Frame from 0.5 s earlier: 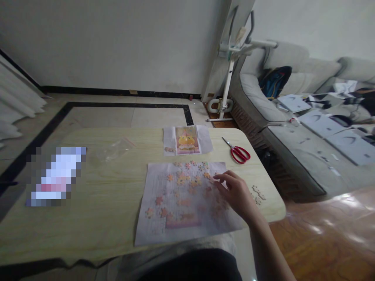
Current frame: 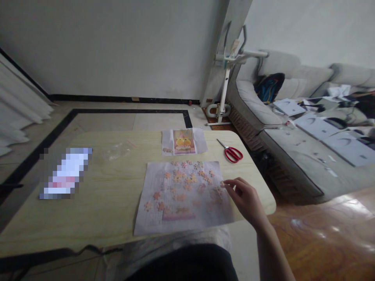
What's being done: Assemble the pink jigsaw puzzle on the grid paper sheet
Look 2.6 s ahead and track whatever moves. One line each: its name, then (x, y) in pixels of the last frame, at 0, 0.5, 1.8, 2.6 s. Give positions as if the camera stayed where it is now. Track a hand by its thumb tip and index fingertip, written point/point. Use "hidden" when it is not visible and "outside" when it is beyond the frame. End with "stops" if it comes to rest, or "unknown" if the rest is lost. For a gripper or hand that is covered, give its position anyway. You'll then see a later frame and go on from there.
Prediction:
right hand: (225, 185)/(222, 185) (208, 182)/(204, 180) (226, 182)/(223, 181) (220, 187)/(213, 183)

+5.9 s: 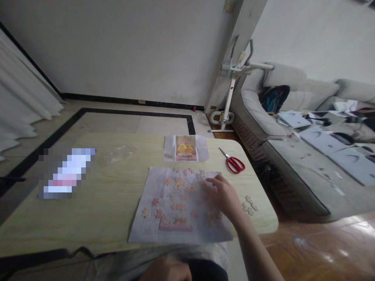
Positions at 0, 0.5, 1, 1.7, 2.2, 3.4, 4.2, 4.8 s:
yellow-orange jigsaw piece: hidden hidden hidden (189, 222) (182, 216) (178, 211) (179, 214) (185, 216)
pink jigsaw piece: hidden hidden hidden hidden hidden (213, 192) (222, 197) (231, 205)
right hand: (208, 187)/(206, 182) (206, 197)/(204, 192) (214, 211)/(212, 198) (213, 192)/(211, 191) (214, 195)/(213, 195) (214, 194)/(213, 195) (221, 192)/(222, 190) (202, 212)/(205, 215)

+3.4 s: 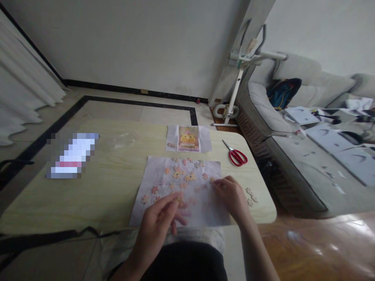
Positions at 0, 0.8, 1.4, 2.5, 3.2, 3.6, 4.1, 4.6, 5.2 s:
yellow-orange jigsaw piece: (179, 197) (180, 200) (186, 202) (184, 207) (183, 211) (183, 209) (183, 210) hidden hidden
pink jigsaw piece: (213, 182) (223, 187) (231, 192) stops
pink-orange jigsaw piece: hidden hidden (203, 199) (188, 208) (187, 213) (191, 210) (187, 211) hidden hidden
left hand: (178, 199)/(181, 196) (179, 204)/(181, 199) (184, 201)/(182, 202) (182, 208)/(184, 211) (182, 209)/(183, 214) (181, 209)/(182, 214) (182, 208)/(182, 214) (183, 210)/(184, 216) (185, 213)/(188, 207)
right hand: (215, 184)/(213, 185) (222, 182)/(223, 180) (202, 199)/(205, 202) (191, 206)/(192, 208) (190, 209)/(193, 212) (192, 210)/(194, 212) (188, 210)/(190, 213) (190, 211)/(192, 213) (189, 213)/(192, 210)

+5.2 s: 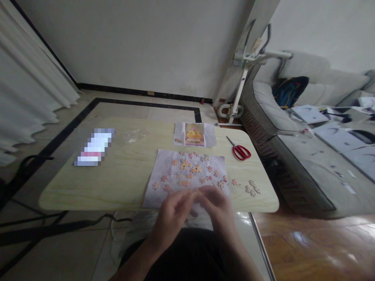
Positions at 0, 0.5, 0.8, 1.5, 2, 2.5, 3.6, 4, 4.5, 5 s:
pink-orange jigsaw piece: hidden (196, 195) (196, 196) (198, 198) (198, 201) (193, 204) hidden hidden hidden hidden
left hand: (193, 195)/(195, 192) (193, 197)/(192, 193) (193, 199)/(191, 192) (192, 201)/(191, 196) (191, 200)/(191, 200) (189, 196)/(190, 196) (189, 199)/(191, 201) (191, 199)/(192, 203) (197, 198)/(199, 199) (203, 191)/(205, 192)
right hand: (197, 194)/(199, 193) (196, 197)/(196, 192) (196, 203)/(195, 192) (197, 204)/(197, 194) (198, 205)/(197, 196) (195, 206)/(203, 209) (194, 205)/(201, 207) (195, 206)/(201, 210) (199, 205)/(204, 209) (205, 193)/(207, 196)

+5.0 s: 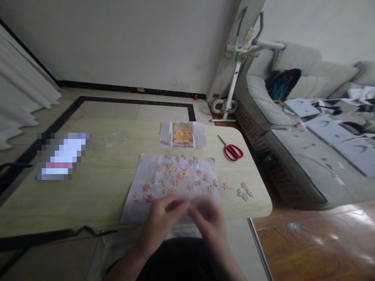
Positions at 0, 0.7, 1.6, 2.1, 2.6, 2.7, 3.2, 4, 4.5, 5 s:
yellow-orange jigsaw piece: hidden hidden hidden (206, 186) (195, 194) (193, 196) (184, 200) (188, 204) stops
pink-orange jigsaw piece: hidden hidden (229, 193) (221, 187) (200, 196) (198, 199) (191, 204) (191, 208) stops
left hand: (188, 202)/(191, 202) (204, 190)/(206, 196) (206, 178)/(205, 179) (207, 188)/(206, 187) (195, 199)/(195, 196) (193, 202)/(193, 199) (181, 203)/(179, 197) (189, 213)/(190, 203) (191, 212)/(186, 201) (189, 212)/(182, 203)
right hand: (189, 206)/(193, 208) (211, 200)/(214, 201) (231, 193)/(233, 194) (221, 189)/(223, 189) (201, 199)/(205, 198) (198, 201)/(202, 199) (193, 207)/(195, 204) (190, 207)/(193, 209) (193, 205)/(192, 206) (191, 210)/(191, 207)

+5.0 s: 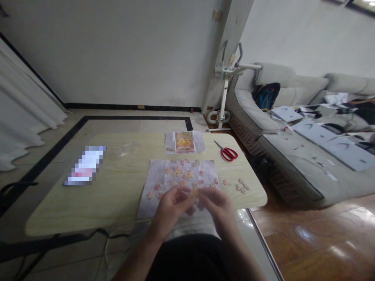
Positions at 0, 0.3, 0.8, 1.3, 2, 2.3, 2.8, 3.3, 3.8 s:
yellow-orange jigsaw piece: (195, 193) (194, 196) (196, 195) (154, 177) stops
pink-orange jigsaw piece: (199, 194) (198, 195) (203, 178) (207, 166) (209, 165) (206, 168) stops
left hand: (197, 197)/(191, 193) (198, 196)/(192, 197) (198, 196)/(194, 199) (156, 174)/(153, 177) (153, 172)/(152, 172) (144, 180)/(142, 181) (147, 188)/(148, 184) stops
right hand: (199, 195)/(198, 194) (197, 195)/(198, 194) (198, 194)/(200, 195) (208, 167)/(209, 169) (210, 166)/(210, 168) (207, 169)/(205, 167) (218, 185)/(213, 186) (218, 180)/(217, 181) (221, 182)/(216, 180)

